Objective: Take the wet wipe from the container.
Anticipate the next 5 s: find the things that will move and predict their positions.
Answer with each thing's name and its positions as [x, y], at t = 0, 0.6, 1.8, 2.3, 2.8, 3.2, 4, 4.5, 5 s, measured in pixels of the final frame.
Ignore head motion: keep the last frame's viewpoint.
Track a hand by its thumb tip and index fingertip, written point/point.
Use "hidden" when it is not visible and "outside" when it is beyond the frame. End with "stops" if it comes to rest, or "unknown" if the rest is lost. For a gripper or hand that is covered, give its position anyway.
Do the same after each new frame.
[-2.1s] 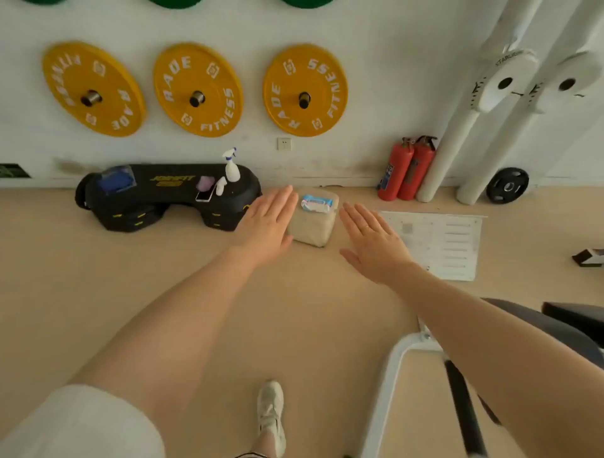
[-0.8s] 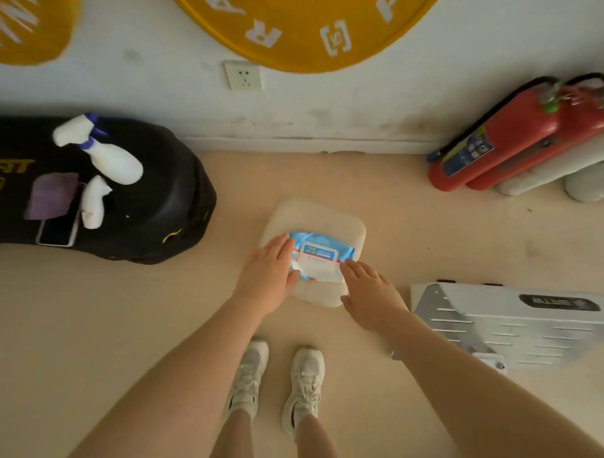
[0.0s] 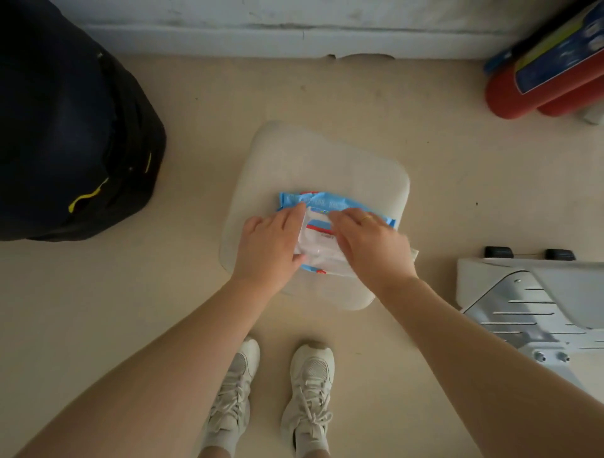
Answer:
left hand: [301, 267]/[297, 213] [295, 264]/[308, 227] [310, 231]/[303, 230] [309, 229]/[304, 228] [308, 228]/[303, 227] [309, 223]/[302, 224] [309, 227]/[305, 222] [310, 222]/[306, 222] [321, 230]/[339, 213]
right hand: [337, 225]/[337, 224] [350, 238]/[353, 231] [333, 262]/[335, 253] [338, 243]/[340, 244] [334, 250]/[332, 248] [351, 243]/[347, 245] [341, 239]/[338, 236] [373, 237]/[378, 240] [348, 229]/[364, 233]

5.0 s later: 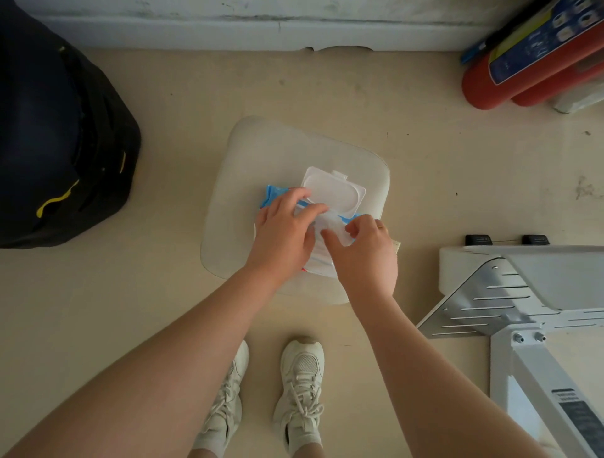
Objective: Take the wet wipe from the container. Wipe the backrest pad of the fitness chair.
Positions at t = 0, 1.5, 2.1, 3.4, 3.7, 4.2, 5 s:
blue and white wet wipe pack with flip lid: [311, 229] [319, 231] [320, 233] [327, 251] stops
white wet wipe: [334, 232] [388, 260] [331, 238] hidden hidden hidden hidden
left hand: [304, 227]/[321, 209] [307, 253]/[305, 254] [281, 209]/[285, 166] unknown
right hand: [330, 224]/[347, 228] [409, 245]/[408, 233] [336, 257]/[317, 225] unknown

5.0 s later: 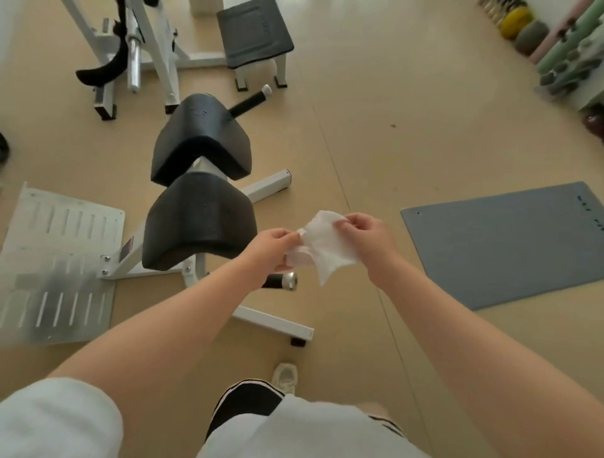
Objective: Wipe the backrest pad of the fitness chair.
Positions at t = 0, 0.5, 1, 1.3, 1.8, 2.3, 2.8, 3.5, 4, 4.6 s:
white wet wipe: [324, 245] [306, 165] [290, 149] [202, 141] [135, 191] [131, 257] [150, 253] [147, 258] [152, 240] [155, 223]
left hand: [300, 237]/[305, 243] [296, 161]/[298, 162] [285, 137]/[277, 143] [229, 161]/[221, 151] [142, 234]/[126, 244] [160, 241]/[158, 249] [160, 240]/[156, 253] [163, 240]/[160, 251] [159, 237]/[130, 254] [170, 213]/[144, 251]
right hand: [338, 221]/[336, 226] [307, 157]/[300, 150] [281, 148]/[280, 151] [203, 126]/[199, 141] [126, 176]/[120, 183] [127, 244]/[123, 259] [156, 244]/[148, 260] [148, 244]/[146, 259] [153, 229]/[151, 244] [162, 211]/[156, 225]

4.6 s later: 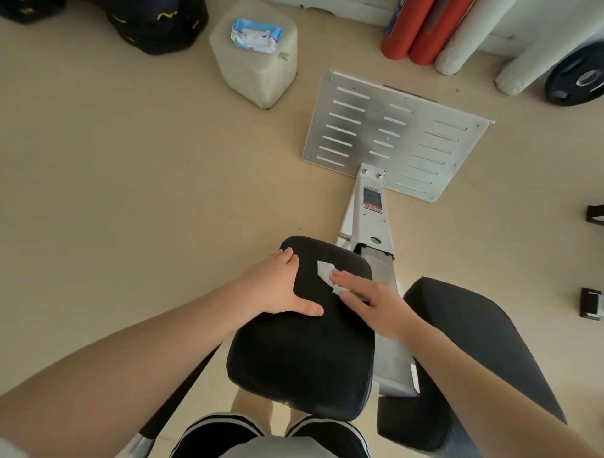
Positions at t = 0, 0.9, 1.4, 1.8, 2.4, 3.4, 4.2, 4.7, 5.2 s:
white wet wipe: [328, 275] [347, 256] [342, 287] [348, 284] [337, 272] [262, 261] [327, 276] [279, 275] [261, 268]
left hand: [324, 308]/[298, 248] [323, 306]/[297, 249] [309, 309]/[278, 287] [309, 309]/[282, 280] [310, 308]/[291, 278] [251, 293]/[278, 283] [273, 313]/[284, 287] [273, 319]/[277, 278] [274, 326]/[281, 279]
right hand: [339, 293]/[327, 274] [358, 261]/[349, 254] [357, 297]/[344, 280] [360, 296]/[349, 278] [351, 282]/[339, 273] [270, 276]/[269, 277] [308, 295]/[325, 276] [280, 307]/[283, 272] [267, 309]/[263, 266]

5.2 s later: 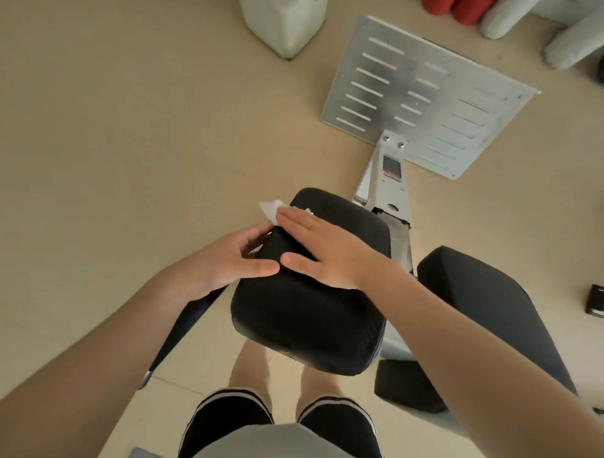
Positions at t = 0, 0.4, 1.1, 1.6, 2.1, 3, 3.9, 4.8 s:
white wet wipe: [275, 211] [322, 232] [312, 222] [342, 239] [307, 231] [340, 240] [271, 220] [364, 265]
left hand: [287, 268]/[296, 224] [283, 266]/[290, 223] [283, 266]/[291, 223] [281, 265]/[292, 222] [281, 262]/[288, 222] [282, 261]/[290, 227] [286, 262]/[297, 232] [279, 264]/[293, 241]
right hand: [278, 253]/[277, 210] [337, 280]/[313, 229] [320, 259]/[311, 218] [363, 280]/[339, 237] [322, 271]/[308, 225] [346, 271]/[340, 233] [269, 243]/[274, 213] [357, 278]/[361, 266]

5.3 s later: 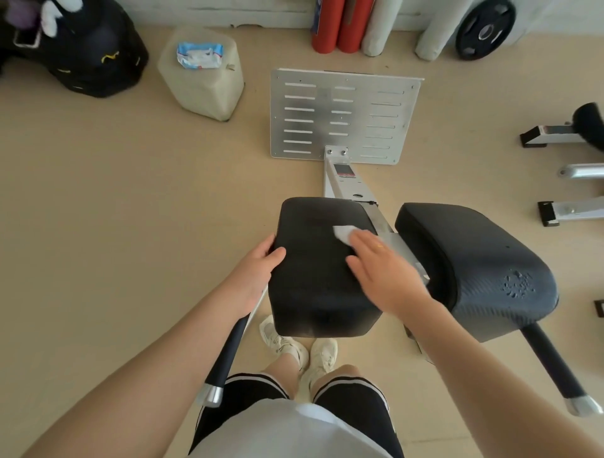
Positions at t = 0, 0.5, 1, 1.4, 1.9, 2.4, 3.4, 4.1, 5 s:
white wet wipe: [345, 234] [272, 246] [272, 257] [362, 249] [336, 254] [274, 273] [316, 267] [300, 306] [327, 315]
left hand: [287, 249]/[295, 232] [263, 242]/[285, 242] [243, 256]/[279, 251] [243, 268]/[272, 259] [247, 264]/[274, 260] [254, 270]/[286, 268] [243, 288]/[270, 273] [256, 314]/[273, 288] [298, 314]/[269, 274]
right hand: [346, 253]/[347, 230] [268, 280]/[271, 241] [275, 299]/[283, 264] [351, 290]/[364, 255] [322, 299]/[338, 261] [258, 315]/[279, 277] [307, 309]/[314, 270] [312, 331]/[300, 308] [339, 337]/[328, 316]

